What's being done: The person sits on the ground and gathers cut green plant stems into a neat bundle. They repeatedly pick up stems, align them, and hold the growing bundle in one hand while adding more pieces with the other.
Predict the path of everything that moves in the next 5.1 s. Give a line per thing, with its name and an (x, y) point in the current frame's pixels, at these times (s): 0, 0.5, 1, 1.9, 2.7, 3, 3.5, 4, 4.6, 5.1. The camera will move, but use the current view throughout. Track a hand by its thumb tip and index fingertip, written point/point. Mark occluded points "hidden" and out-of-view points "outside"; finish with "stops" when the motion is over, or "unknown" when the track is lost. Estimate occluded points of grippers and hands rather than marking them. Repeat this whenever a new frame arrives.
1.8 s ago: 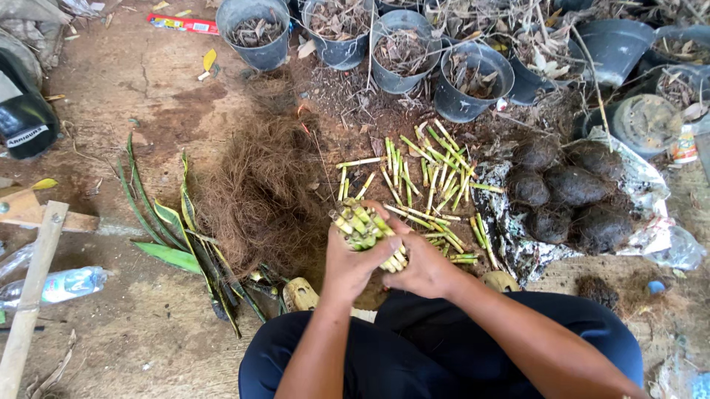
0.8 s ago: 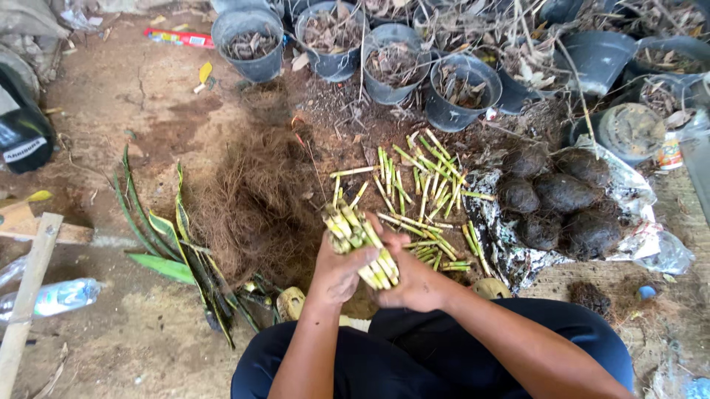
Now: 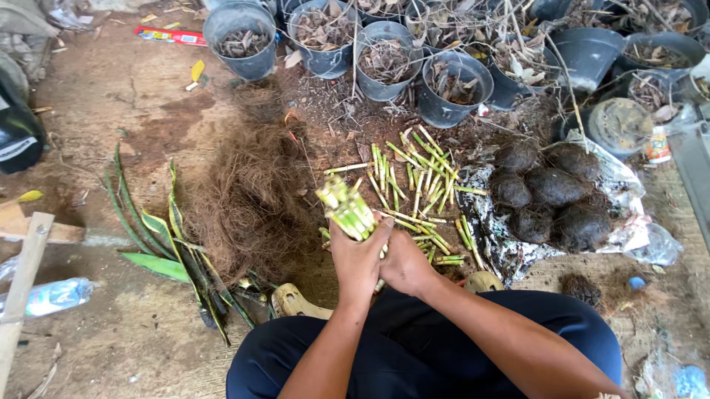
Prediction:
bundle of cut green stems: (352, 215) (346, 213) (336, 202) (259, 198) (244, 205) (254, 203) (326, 203) (358, 207) (364, 202) (359, 206)
red spool of white thread: (379, 285) (379, 285) (379, 285) (379, 285) (374, 286) (378, 263) (390, 203) (404, 204) (395, 213) (404, 208)
left hand: (388, 218)/(369, 212) (377, 216)/(374, 213) (371, 206)/(364, 205) (299, 203)/(281, 195) (291, 206)/(272, 196) (299, 209)/(285, 202) (361, 216)/(351, 209) (395, 218)/(386, 207) (394, 218)/(384, 203) (392, 222)/(384, 210)
right hand: (368, 261)/(359, 232) (366, 258)/(367, 230) (370, 265)/(374, 228) (391, 238)/(380, 221) (384, 281)/(375, 270) (384, 284)/(377, 273) (403, 206)/(392, 206) (413, 211)/(405, 201) (399, 219)/(396, 212) (412, 210)/(402, 205)

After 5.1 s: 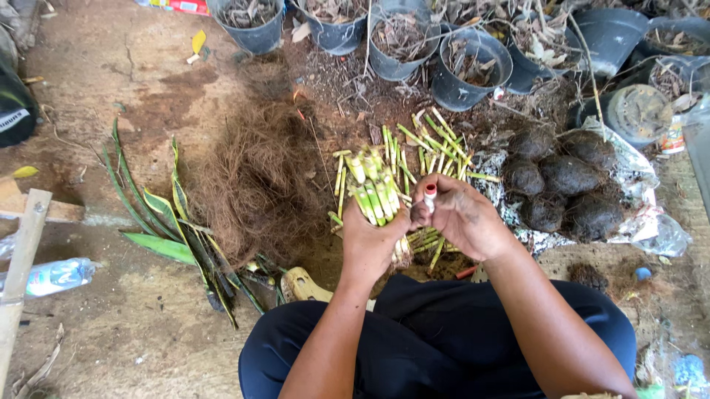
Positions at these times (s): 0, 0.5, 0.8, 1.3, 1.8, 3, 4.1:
bundle of cut green stems: (375, 196) (380, 195) (371, 195) (365, 194) (396, 200) (413, 212) (393, 218)
red spool of white thread: (429, 198) (460, 189) (476, 183) (481, 184) (484, 198) (466, 173) (417, 220)
left hand: (409, 214)/(401, 201) (409, 215)/(401, 200) (401, 211)/(393, 201) (395, 211)/(385, 195) (396, 233)/(374, 204) (394, 245)/(395, 195) (387, 249)/(370, 194)
right hand: (431, 202)/(421, 197) (446, 179)/(441, 179) (448, 189)/(445, 190) (456, 195)/(454, 194) (463, 210)/(458, 202) (441, 181)/(440, 179) (409, 233)/(400, 216)

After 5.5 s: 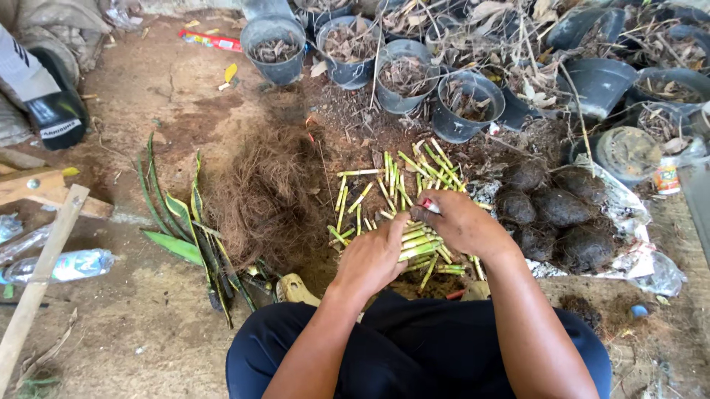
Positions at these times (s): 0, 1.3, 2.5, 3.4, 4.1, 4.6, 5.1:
bundle of cut green stems: (416, 242) (394, 211) (392, 224) (402, 267) (381, 219) (415, 268) (423, 257)
red spool of white thread: (430, 206) (435, 191) hidden (397, 238) (421, 227) (410, 230) (411, 235)
left hand: (403, 262)/(402, 214) (396, 240)/(383, 193) (388, 252)/(377, 202) (385, 281)/(395, 256) (387, 249)/(362, 198) (396, 286)/(404, 252) (410, 284)/(418, 236)
right hand: (417, 214)/(418, 211) (416, 201)/(413, 201) (405, 212)/(393, 212) (389, 251)/(387, 241) (403, 233)/(404, 239) (401, 245)/(402, 243) (405, 203)/(412, 218)

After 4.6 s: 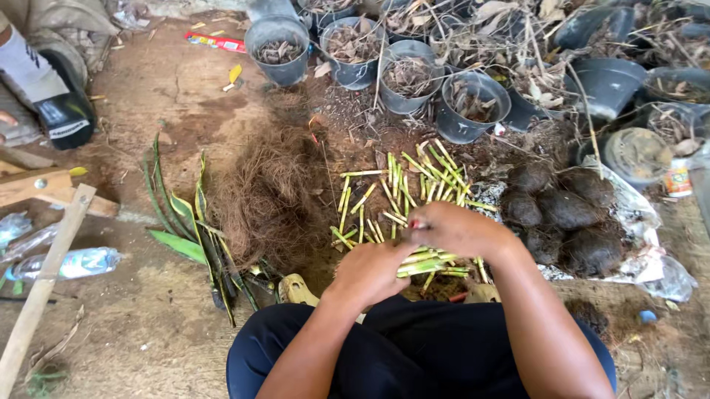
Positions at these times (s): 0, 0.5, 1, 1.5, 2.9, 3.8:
bundle of cut green stems: (423, 262) (430, 251) (381, 201) (435, 281) (419, 217) (409, 218)
left hand: (403, 279)/(412, 246) (417, 277)/(426, 230) (388, 230)/(371, 190) (412, 300)/(419, 272) (404, 250)/(402, 205) (406, 255)/(403, 213)
right hand: (409, 238)/(411, 237) (415, 198)/(421, 213) (404, 202)/(405, 220) (409, 248)/(416, 248) (416, 237)/(420, 231) (422, 192)/(416, 201)

